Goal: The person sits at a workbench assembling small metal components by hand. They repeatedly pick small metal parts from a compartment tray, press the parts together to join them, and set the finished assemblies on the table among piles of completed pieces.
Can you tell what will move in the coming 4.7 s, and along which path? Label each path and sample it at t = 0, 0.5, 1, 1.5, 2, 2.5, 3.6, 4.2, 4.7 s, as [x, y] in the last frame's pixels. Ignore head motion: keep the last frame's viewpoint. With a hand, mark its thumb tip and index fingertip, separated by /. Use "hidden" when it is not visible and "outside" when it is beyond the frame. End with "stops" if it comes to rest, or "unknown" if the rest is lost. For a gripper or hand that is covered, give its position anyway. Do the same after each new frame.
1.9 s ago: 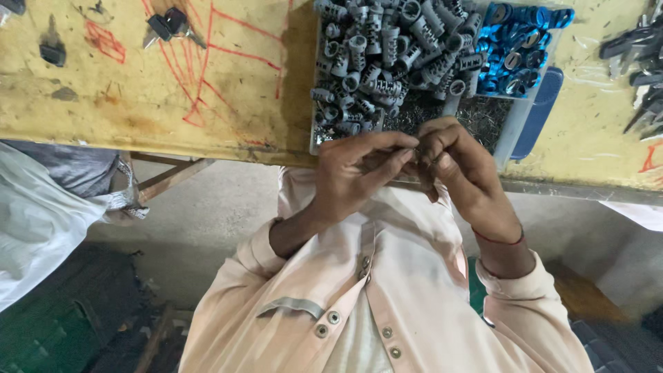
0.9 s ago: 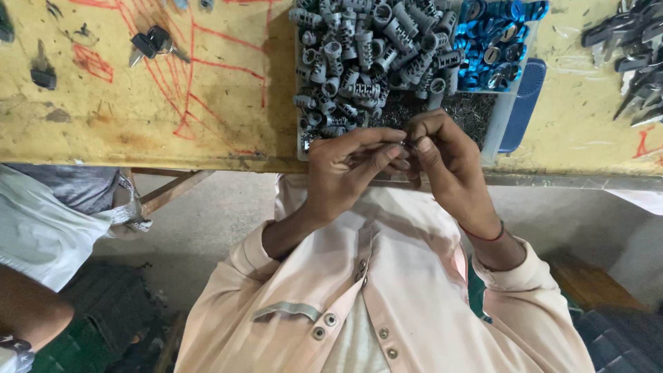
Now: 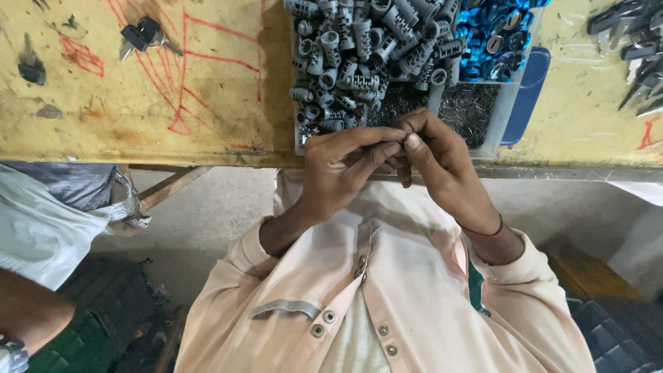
left hand: [390, 146]/[397, 132] [384, 148]/[391, 137] [390, 164]/[397, 152] [394, 166]/[398, 158] [397, 161]/[404, 152] [395, 174]/[399, 162] [391, 181]/[392, 180] [384, 177]/[389, 176] [382, 190]/[388, 190]
right hand: [410, 137]/[401, 141] [407, 147]/[406, 140] [409, 157]/[411, 133] [451, 145]/[461, 132] [410, 165]/[423, 157] [411, 179]/[419, 171] [483, 128]/[473, 96] [455, 146]/[454, 132] [402, 117]/[408, 98]

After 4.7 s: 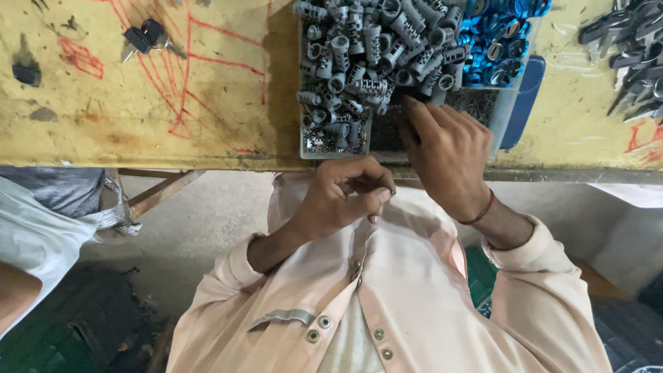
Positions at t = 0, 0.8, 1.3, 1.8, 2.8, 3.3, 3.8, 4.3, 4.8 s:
grey slotted lock cylinder: hidden hidden [401, 141] [400, 168] [397, 167] [390, 174] [408, 174] [396, 180] [384, 187]
blue metal lock cap: hidden hidden hidden hidden hidden [479, 56] [421, 173] [409, 181] [396, 189]
left hand: [384, 194]/[388, 194] [370, 165]/[378, 163] [377, 170]/[383, 167] [389, 172]/[385, 173] [392, 170]/[384, 169] [386, 181]/[388, 170] [401, 192]/[408, 180] [385, 196]/[401, 181] [399, 194]/[407, 175]
right hand: [401, 121]/[407, 104] [427, 152]/[429, 140] [408, 151]/[410, 132] [421, 167]/[406, 153] [420, 164]/[416, 155] [484, 86]/[490, 73] [440, 176]/[431, 163] [404, 187]/[409, 154] [595, 67]/[612, 52]

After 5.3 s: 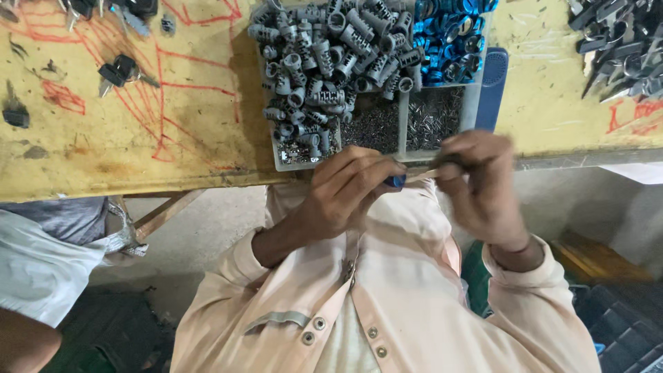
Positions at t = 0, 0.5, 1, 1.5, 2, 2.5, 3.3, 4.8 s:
grey slotted lock cylinder: [384, 181] [449, 130] [535, 61] stops
blue metal lock cap: [397, 181] [458, 132] [533, 73] stops
pair of black-headed keys on a ring: [437, 172] [419, 187] [528, 98] stops
left hand: [393, 184]/[396, 163] [400, 202]/[395, 155] [295, 159]/[294, 148] [304, 161]/[296, 154] [370, 175]/[373, 161] [379, 181]/[383, 164] [372, 175]/[372, 164] [375, 172]/[379, 167]
right hand: [453, 163]/[467, 149] [441, 173]/[424, 141] [394, 134]/[397, 124] [394, 137]/[404, 126] [400, 168]/[397, 164] [393, 180]/[396, 168] [388, 173]/[390, 166] [435, 135]/[438, 125]

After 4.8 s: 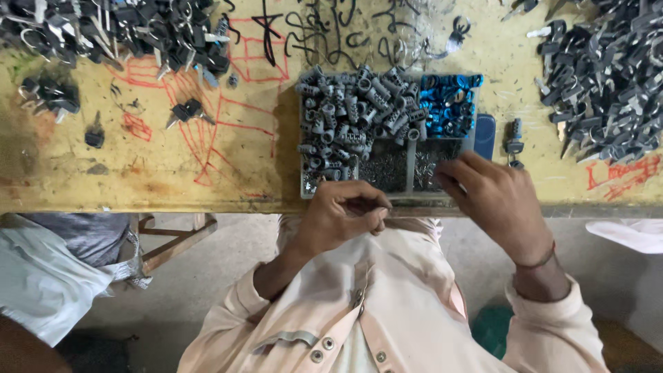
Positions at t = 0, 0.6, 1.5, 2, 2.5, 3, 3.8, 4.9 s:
grey slotted lock cylinder: [417, 115] [417, 115] [417, 115] [417, 115] [417, 115] [417, 115] [404, 210] [396, 207]
left hand: [383, 212]/[386, 208] [389, 210]/[391, 206] [387, 205]/[393, 201] [389, 201]/[396, 197] [391, 212]/[395, 208] [390, 225]/[394, 223] [393, 216]/[390, 216] [387, 212]/[379, 215]
right hand: [436, 185]/[439, 176] [448, 176]/[453, 167] [446, 181]/[452, 173] [401, 209]/[409, 201] [404, 209]/[412, 202] [435, 140]/[440, 129] [404, 219]/[411, 199] [412, 214]/[405, 202]

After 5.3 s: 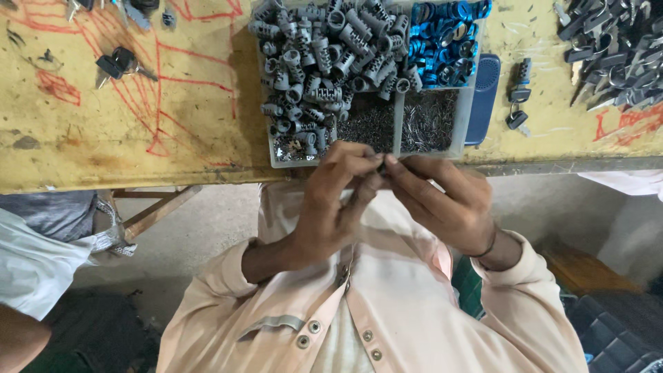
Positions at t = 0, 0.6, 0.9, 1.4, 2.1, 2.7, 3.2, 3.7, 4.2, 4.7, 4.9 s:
grey slotted lock cylinder: [524, 69] [524, 69] [524, 69] [524, 69] [533, 60] [371, 114] hidden hidden hidden hidden hidden
blue metal lock cap: [522, 82] [522, 82] [522, 82] [522, 82] [524, 68] [384, 117] hidden hidden hidden hidden hidden
pair of black-headed keys on a ring: [517, 107] [517, 107] [517, 107] [517, 107] [511, 87] [405, 130] [398, 156] [415, 163] [424, 159] [394, 160] [389, 165]
grey slotted lock cylinder: [381, 169] [384, 171] [396, 159] hidden hidden hidden hidden hidden hidden hidden hidden
blue metal lock cap: hidden [465, 74] [405, 153] [395, 169] [401, 147] [385, 144] [384, 151] [388, 144] [394, 136] [385, 145] [385, 145]
left hand: [379, 180]/[374, 169] [376, 188]/[382, 174] [387, 184]/[389, 175] [390, 177]/[395, 154] [393, 158]/[402, 137] [376, 158]/[379, 135] [373, 162]/[378, 137] [376, 162]/[378, 137] [375, 164]/[384, 129] [380, 161]/[385, 145] [388, 166]/[387, 148]
right hand: [395, 173]/[390, 160] [479, 79]/[482, 72] [418, 156]/[415, 152] [399, 164]/[405, 141] [514, 107]/[528, 88] [403, 139]/[431, 130] [409, 149]/[420, 139] [408, 144]/[426, 147] [414, 140]/[435, 140] [395, 168]/[408, 133] [372, 176]/[389, 122]

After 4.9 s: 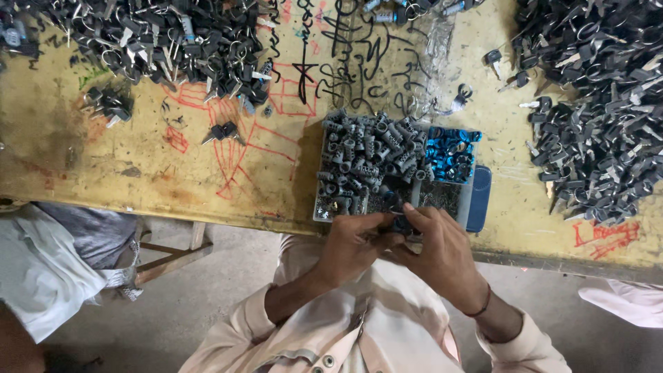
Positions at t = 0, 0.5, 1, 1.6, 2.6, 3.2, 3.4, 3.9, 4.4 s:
left hand: [400, 241]/[400, 227] [343, 227]/[338, 223] [321, 221]/[325, 217] [370, 230]/[370, 212] [390, 227]/[398, 211] [390, 218]/[395, 205] [392, 229]/[393, 218] [395, 239]/[395, 235] [386, 232]/[392, 229]
right hand: [384, 249]/[405, 202] [406, 215]/[406, 201] [393, 220]/[395, 211] [398, 217]/[394, 219] [405, 222]/[396, 221] [402, 218]/[402, 212] [405, 226]/[411, 211] [444, 223]/[447, 213] [396, 240]/[402, 233]

